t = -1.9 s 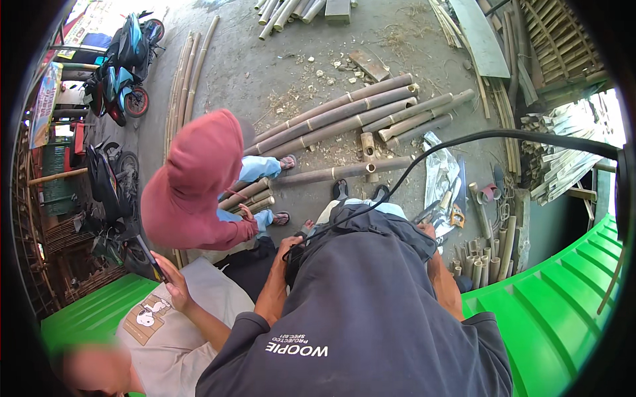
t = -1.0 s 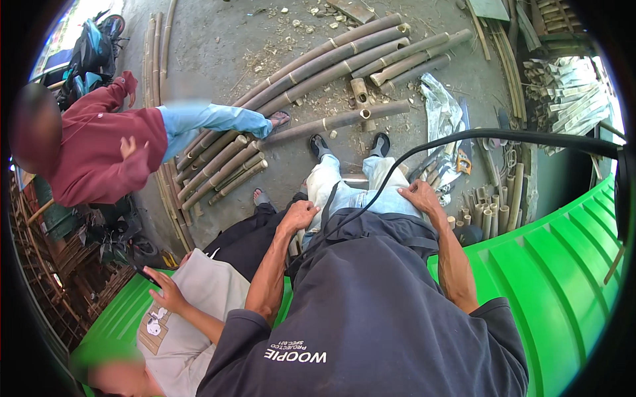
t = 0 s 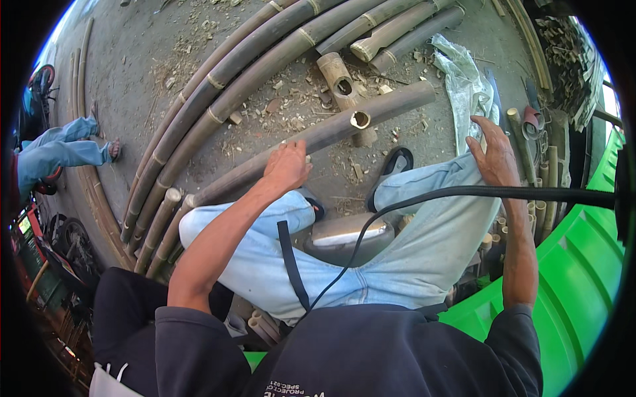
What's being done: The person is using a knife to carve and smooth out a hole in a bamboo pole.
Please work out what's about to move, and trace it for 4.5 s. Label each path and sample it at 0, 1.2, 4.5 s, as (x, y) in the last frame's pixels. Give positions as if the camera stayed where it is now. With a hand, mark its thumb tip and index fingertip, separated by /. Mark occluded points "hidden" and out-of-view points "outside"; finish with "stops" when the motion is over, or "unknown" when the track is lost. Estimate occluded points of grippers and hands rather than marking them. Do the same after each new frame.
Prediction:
bamboo pole with carved holes: (310, 142) (298, 98) (362, 296)
left hand: (310, 168)/(301, 154) (298, 114)/(290, 93) (277, 328)/(265, 314)
right hand: (473, 139)/(476, 119) (491, 161)/(495, 145) (548, 336)/(559, 322)

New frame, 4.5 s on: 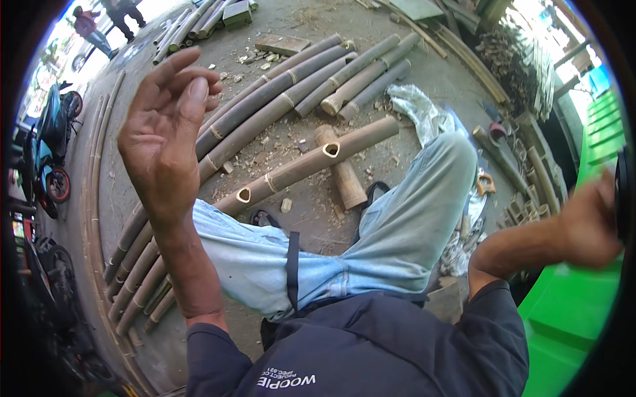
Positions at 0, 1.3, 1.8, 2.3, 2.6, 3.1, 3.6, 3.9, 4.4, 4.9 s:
bamboo pole with carved holes: (293, 172) (280, 186) (274, 182) (288, 174) (291, 177) (285, 180) (290, 180) (296, 182) (297, 187) (302, 189)
curved knife with wooden handle: hidden hidden (462, 214) (459, 209) (463, 213) (484, 177) (507, 127) (416, 132) (333, 169) (340, 157)
left hand: (191, 87)/(196, 56) (306, 188)/(299, 165) (295, 188)/(290, 166) (291, 190)/(285, 167) (292, 190)/(285, 166) (291, 192)/(282, 168) (295, 193)/(286, 172) (306, 188)/(294, 166) (333, 171)/(315, 163) (331, 163)/(316, 164)
right hand: (599, 168)/(587, 134) (415, 243)/(414, 240) (405, 235)/(408, 227) (445, 223)/(452, 216) (447, 221)/(454, 214) (459, 208)/(465, 201) (500, 135)/(507, 132) (411, 144)/(414, 136) (330, 186)/(335, 177) (356, 179)/(343, 155)

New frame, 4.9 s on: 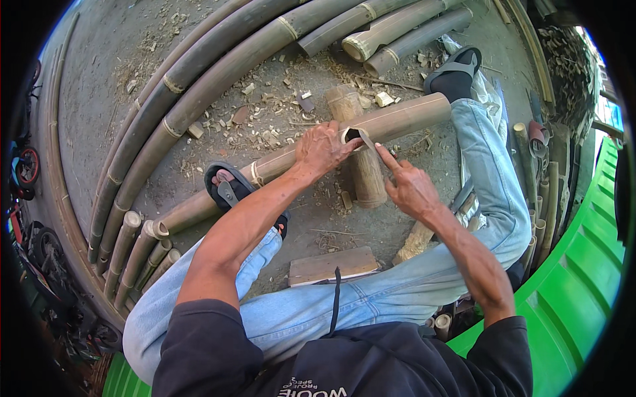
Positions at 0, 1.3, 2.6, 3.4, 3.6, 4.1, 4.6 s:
curved knife with wooden handle: (383, 164) (387, 150) (373, 177) (346, 176) (343, 174) (387, 160) (389, 148)
left hand: (358, 141)/(334, 133) (353, 154)/(334, 128) (329, 167)/(309, 140) stops
right hand: (390, 179)/(380, 140) (399, 168)/(372, 134) (377, 192)/(364, 153) (331, 189)/(342, 151) (329, 176)/(344, 146) (390, 170)/(374, 129) (416, 156)/(398, 129)

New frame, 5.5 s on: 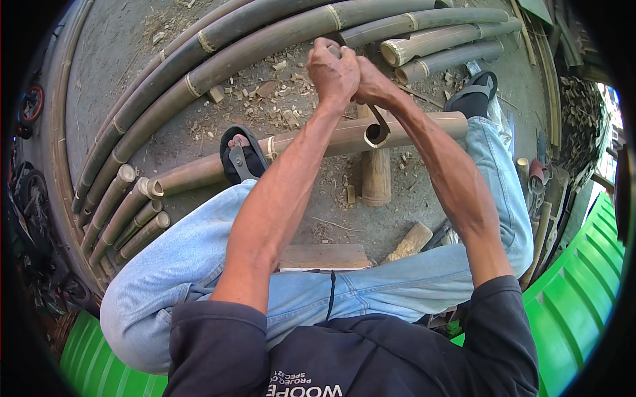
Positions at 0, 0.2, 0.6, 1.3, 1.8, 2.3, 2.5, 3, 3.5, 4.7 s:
curved knife with wooden handle: (362, 91) (391, 95) (420, 107) (358, 102) (398, 101) (398, 106) (355, 104) (400, 102) (414, 120) (355, 109)
left hand: (345, 50)/(336, 48) (399, 47)/(391, 42) (445, 81)/(444, 72) (347, 64)/(329, 68) (424, 72)/(417, 61) (423, 81)/(408, 67) (338, 64)/(322, 69) (425, 70)/(408, 60) (449, 108)/(441, 92) (361, 65)/(342, 63)
right hand: (334, 82)/(336, 78) (372, 70)/(376, 73) (412, 80)/(415, 81) (334, 96)/(336, 89) (390, 75)/(394, 77) (392, 81)/(390, 88) (332, 95)/(343, 99) (382, 80)/(387, 90) (412, 98)/(414, 100) (339, 93)/(340, 97)

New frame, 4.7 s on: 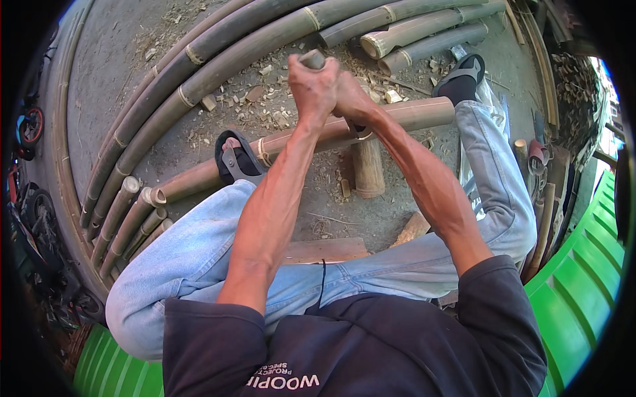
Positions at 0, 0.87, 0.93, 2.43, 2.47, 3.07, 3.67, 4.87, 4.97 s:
bamboo pole with carved holes: (323, 137) (323, 137) (323, 137) (297, 142) (299, 141) (314, 137) stops
curved knife with wooden handle: (338, 102) (392, 109) (391, 103) (442, 110) (437, 115) (373, 167) (394, 135) (393, 132) (391, 140)
left hand: (337, 60)/(320, 60) (427, 86)/(421, 75) (425, 90)/(419, 77) (354, 134)/(348, 118) (352, 129)/(346, 119) (380, 145)/(368, 160) (384, 122)/(391, 129) (386, 120)/(394, 121) (385, 130)/(391, 133)
right hand: (321, 89)/(323, 93) (391, 82)/(390, 87) (388, 81)/(386, 86) (422, 133)/(433, 109) (416, 140)/(429, 118) (351, 194)/(370, 181) (415, 149)/(409, 128) (416, 151)/(398, 129) (418, 165)/(401, 140)

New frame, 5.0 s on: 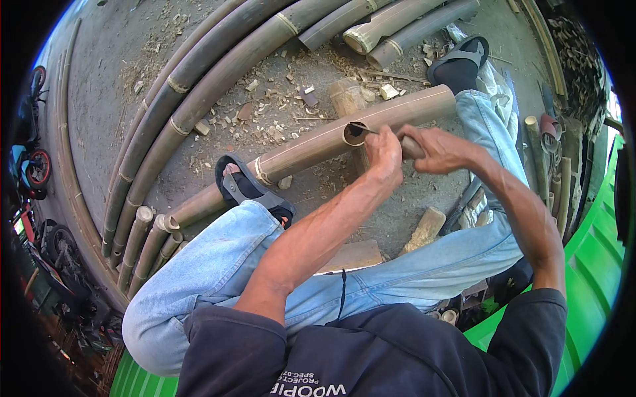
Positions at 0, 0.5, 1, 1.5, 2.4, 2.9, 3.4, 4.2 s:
curved knife with wooden handle: (390, 140) (369, 177) (366, 169) (341, 168) (372, 161) (380, 173) (383, 168) (396, 170)
left hand: (382, 129)/(391, 131) (371, 159)/(363, 172) (369, 160)/(366, 174) (350, 166)/(340, 166) (374, 146)/(378, 158) (377, 206)/(349, 209) (372, 271)/(346, 261) (354, 156)/(332, 140)
right hand: (420, 166)/(399, 140) (368, 202)/(366, 176) (378, 197)/(382, 175) (328, 178)/(329, 180) (377, 182)/(380, 160) (382, 194)/(386, 181) (386, 191)/(397, 166) (389, 180)/(400, 149)

